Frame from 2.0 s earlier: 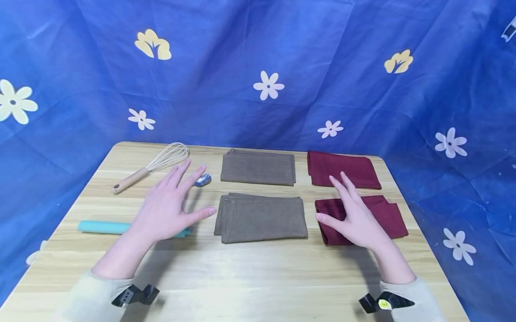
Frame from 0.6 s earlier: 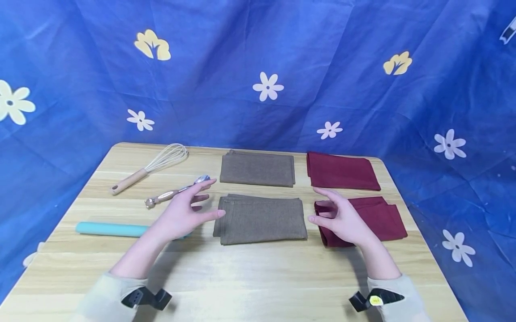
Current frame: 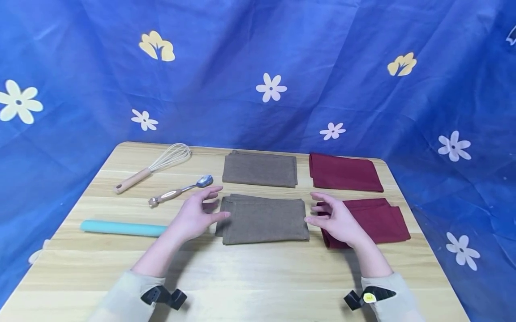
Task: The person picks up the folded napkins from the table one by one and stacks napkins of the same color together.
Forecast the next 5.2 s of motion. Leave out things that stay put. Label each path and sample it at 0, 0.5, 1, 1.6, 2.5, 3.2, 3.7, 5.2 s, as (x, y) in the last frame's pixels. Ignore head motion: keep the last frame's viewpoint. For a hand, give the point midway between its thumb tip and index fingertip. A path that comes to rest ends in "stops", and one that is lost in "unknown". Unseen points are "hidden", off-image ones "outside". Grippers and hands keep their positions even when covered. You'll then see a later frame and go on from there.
folded gray-brown napkin: (264, 220) (264, 220) (264, 220) (265, 219) (265, 217) (265, 217) (268, 208) (269, 176)
left hand: (212, 201) (211, 204) (211, 211) (214, 214) (216, 209) (215, 205) (215, 195) (215, 166)
right hand: (296, 207) (290, 210) (288, 211) (287, 211) (289, 210) (291, 209) (296, 200) (294, 171)

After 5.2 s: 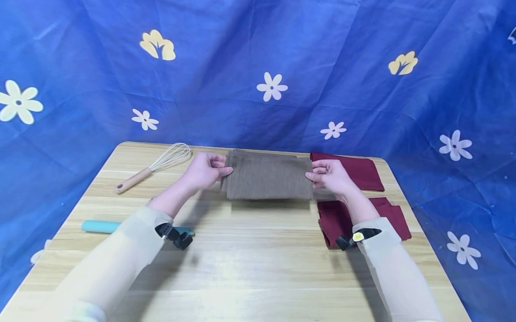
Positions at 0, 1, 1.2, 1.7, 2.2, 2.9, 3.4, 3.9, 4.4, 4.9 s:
folded gray-brown napkin: (268, 176) (261, 164) stops
left hand: (215, 166) (213, 154) (214, 154) (215, 158) stops
right hand: (294, 170) (284, 160) (283, 160) (281, 164) stops

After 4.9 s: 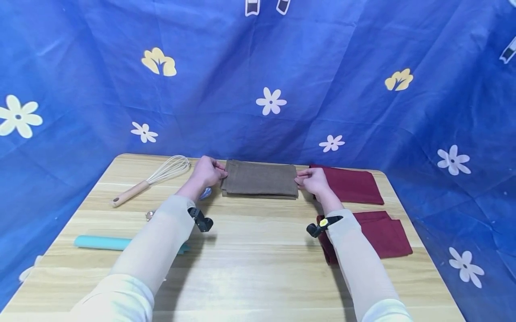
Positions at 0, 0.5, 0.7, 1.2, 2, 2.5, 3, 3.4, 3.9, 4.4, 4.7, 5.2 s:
left hand: (212, 172) (211, 171) (212, 168) (215, 168) (224, 178) (228, 182) (244, 190) (263, 203) (283, 219) (304, 229) (309, 231) (308, 226)
right hand: (283, 177) (289, 177) (291, 176) (293, 175) (313, 180) (335, 186) (359, 195) (376, 201) (386, 212) (390, 218) (386, 222) (382, 225)

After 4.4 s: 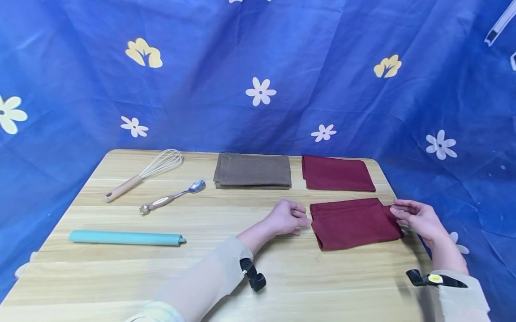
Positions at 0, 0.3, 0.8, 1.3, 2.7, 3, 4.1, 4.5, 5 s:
folded burgundy napkin: (356, 224) (356, 223) (355, 222) (354, 221) (354, 221) (353, 221) (353, 221) (353, 216) (354, 205)
left hand: (296, 218) (302, 221) (300, 215) (299, 210) (305, 213) (304, 214) (303, 215) (303, 208) (303, 195)
right hand: (380, 206) (377, 210) (373, 213) (371, 215) (367, 215) (369, 217) (367, 218) (368, 213) (371, 201)

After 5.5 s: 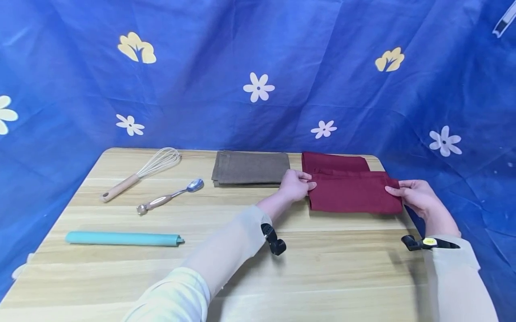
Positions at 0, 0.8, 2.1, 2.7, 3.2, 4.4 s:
folded burgundy napkin: (355, 192) (348, 177) (341, 174) stops
left hand: (302, 182) (297, 168) stops
right hand: (373, 187) (366, 170) (357, 172) (363, 170) stops

